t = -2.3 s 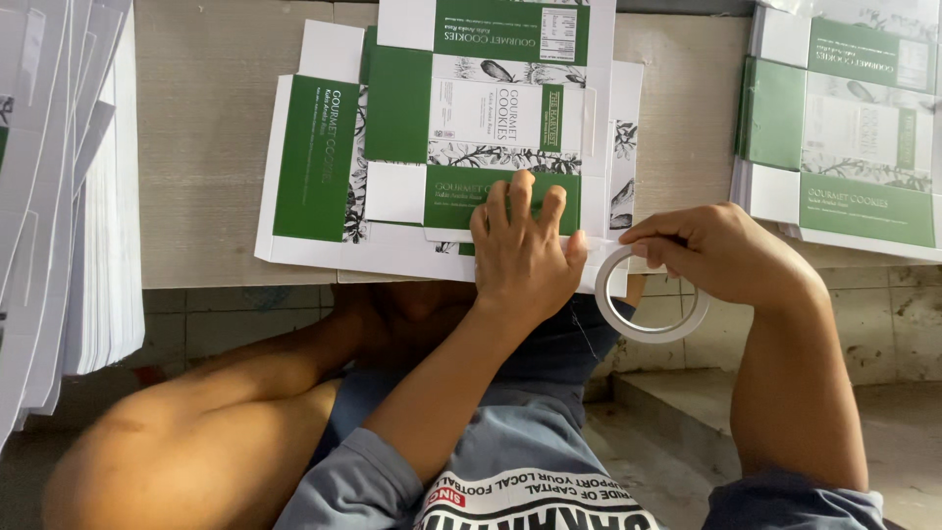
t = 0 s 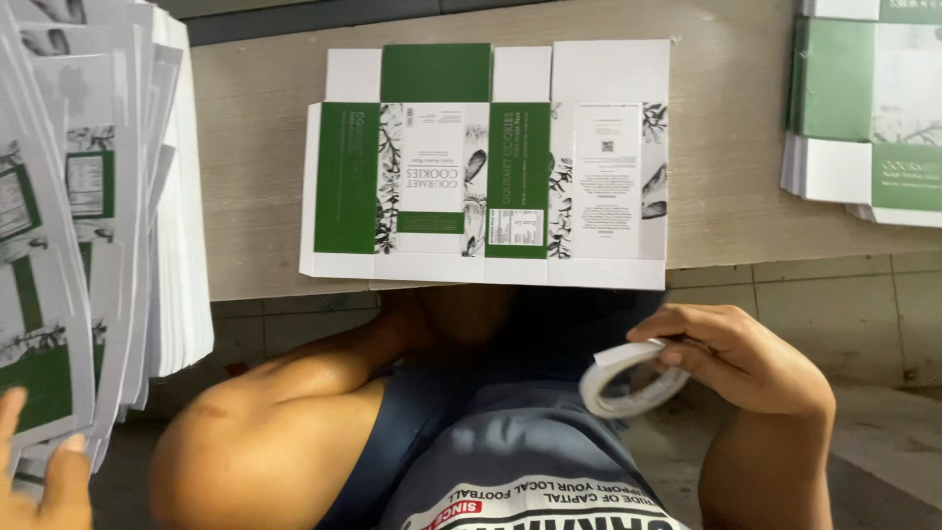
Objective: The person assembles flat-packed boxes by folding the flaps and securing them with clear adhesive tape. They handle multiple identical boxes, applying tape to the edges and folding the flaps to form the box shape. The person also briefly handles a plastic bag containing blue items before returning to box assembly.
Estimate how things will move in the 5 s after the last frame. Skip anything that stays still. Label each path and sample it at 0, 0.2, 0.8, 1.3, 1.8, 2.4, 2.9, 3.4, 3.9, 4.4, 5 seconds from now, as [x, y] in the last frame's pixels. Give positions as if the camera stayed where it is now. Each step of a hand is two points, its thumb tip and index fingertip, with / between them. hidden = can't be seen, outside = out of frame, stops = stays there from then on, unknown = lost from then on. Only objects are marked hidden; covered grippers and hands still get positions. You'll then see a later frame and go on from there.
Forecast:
white tape roll: [634, 380] [621, 372] [646, 247] [730, 314] [649, 311] [646, 312] [649, 308] [699, 310] [699, 308] [719, 319] [694, 252]
right hand: [663, 351]/[637, 339] [653, 359]/[625, 340] [689, 251]/[695, 222] [802, 307]/[784, 282] [640, 268]/[628, 260] [619, 262]/[606, 261] [629, 260]/[612, 261] [664, 269]/[634, 268] [663, 273]/[635, 266] [719, 293]/[688, 268] [718, 227]/[684, 219]

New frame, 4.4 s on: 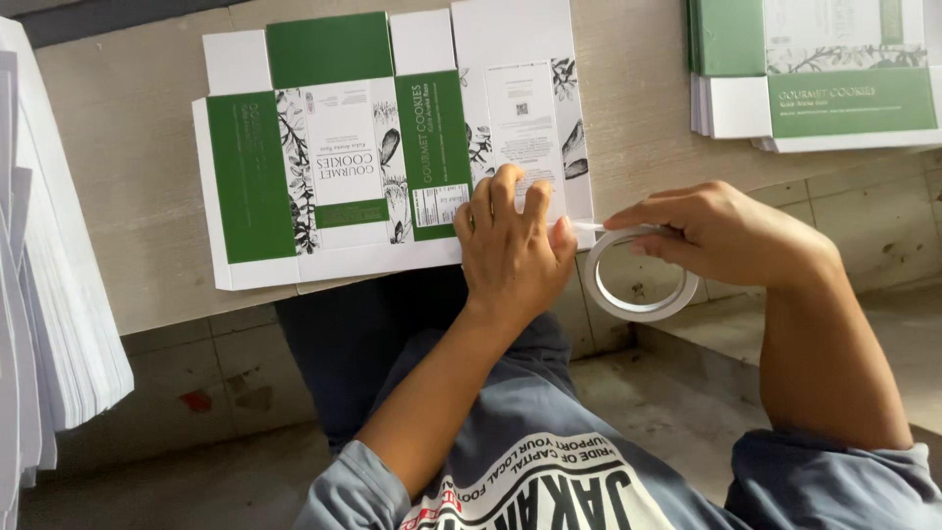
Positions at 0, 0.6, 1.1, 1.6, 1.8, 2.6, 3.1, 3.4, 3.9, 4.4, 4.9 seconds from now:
white tape roll: [642, 271] [604, 210] [558, 90] [553, 81] [553, 83] [555, 77] [606, 80] [604, 82] [601, 82] [615, 80] [597, 254]
left hand: [557, 229]/[540, 196] [529, 182]/[504, 161] [451, 44]/[454, 33] [451, 48]/[447, 38] [458, 49]/[449, 38] [474, 56]/[451, 33] [473, 56]/[451, 31] [474, 56]/[452, 33] [497, 52]/[493, 29] [541, 48]/[510, 17] [503, 49]/[501, 19]
right hand: [638, 246]/[607, 226] [622, 180]/[590, 178] [533, 42]/[523, 40] [516, 44]/[513, 53] [519, 46]/[514, 57] [515, 31]/[519, 49] [546, 52]/[569, 60] [547, 51]/[569, 62] [544, 51]/[568, 56] [605, 50]/[593, 36] [571, 219]/[553, 205]

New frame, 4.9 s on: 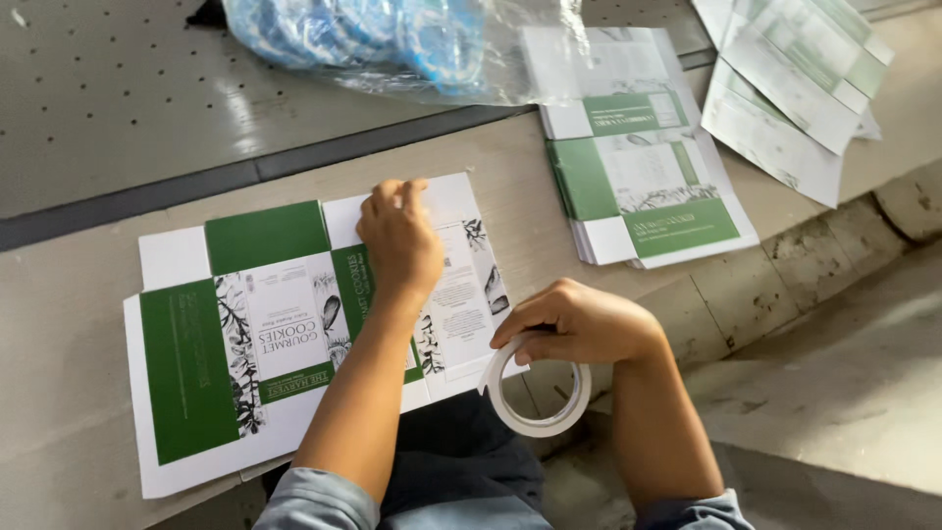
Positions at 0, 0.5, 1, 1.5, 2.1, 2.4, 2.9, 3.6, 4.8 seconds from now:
white tape roll: [537, 384] [533, 455] [449, 474] [411, 466] [369, 495] [350, 478] [350, 461] [354, 453] [395, 445]
left hand: [426, 212]/[421, 192] [255, 327]/[229, 289] [129, 456]/[73, 428] [158, 481]/[115, 439] [162, 481]/[125, 441] [199, 469]/[150, 433] [249, 432]/[229, 408] [268, 427]/[224, 410] [318, 415]/[294, 384]
right hand: [510, 357]/[492, 346] [515, 405]/[492, 396] [448, 433]/[438, 421] [432, 435]/[422, 432] [384, 466]/[364, 458] [330, 437]/[324, 425] [312, 421]/[313, 416] [316, 420]/[309, 415] [381, 418]/[365, 396]

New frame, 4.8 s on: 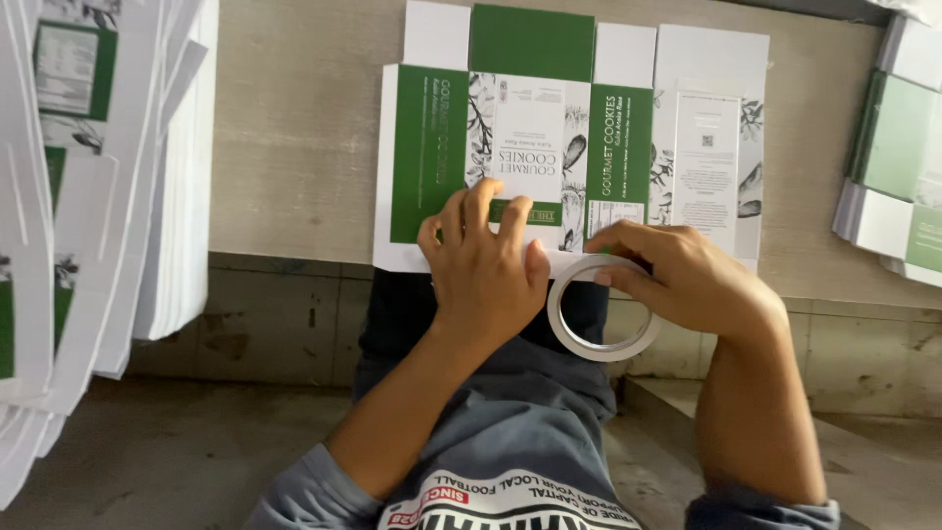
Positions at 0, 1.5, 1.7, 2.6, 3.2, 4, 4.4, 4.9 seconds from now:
white tape roll: [605, 308] [622, 260] [621, 259] [604, 266] [799, 374] [665, 360] [627, 351] [574, 298]
flat green and white cookie box: [578, 150] [578, 150] [578, 150] [589, 157] [606, 174] [575, 81] [568, 99] [568, 99]
left hand: [529, 250]/[524, 208] [453, 230]/[454, 192] [409, 201]/[372, 155] [393, 161]/[399, 116] [410, 166]/[427, 105] [561, 237]/[563, 219] [533, 292]/[540, 261] [474, 224]/[482, 198]
right hand: [603, 276]/[584, 250] [650, 216]/[632, 211] [645, 216]/[627, 208] [628, 223]/[611, 212] [782, 315]/[742, 282] [733, 343]/[718, 315] [671, 338]/[657, 314] [573, 251]/[554, 252]

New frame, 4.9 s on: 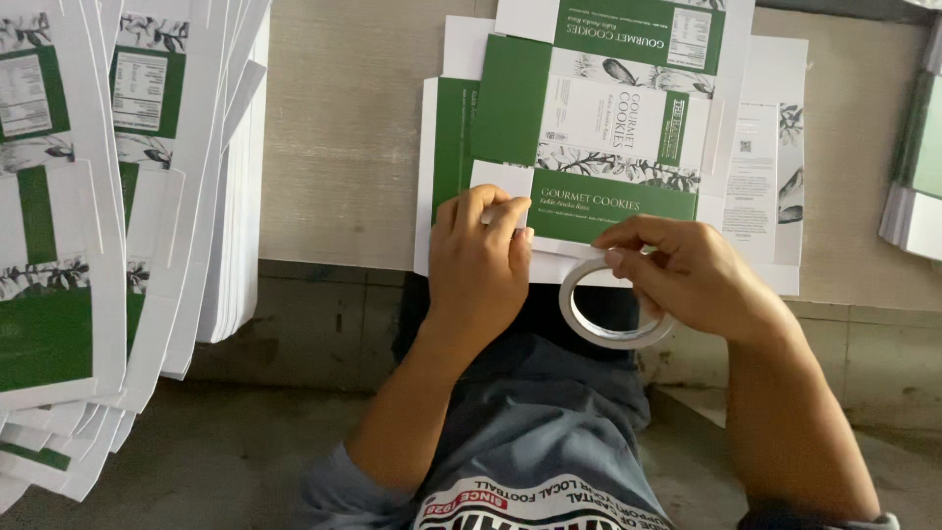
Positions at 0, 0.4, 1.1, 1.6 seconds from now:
white tape roll: [617, 300] [607, 294] [616, 295] [691, 293]
left hand: [516, 227]/[524, 202] [517, 228]/[522, 203] [542, 225]/[523, 201] [557, 233]/[524, 201]
right hand: [616, 253]/[595, 254] [592, 239]/[577, 243] [598, 238]/[581, 240] [649, 242]/[649, 255]

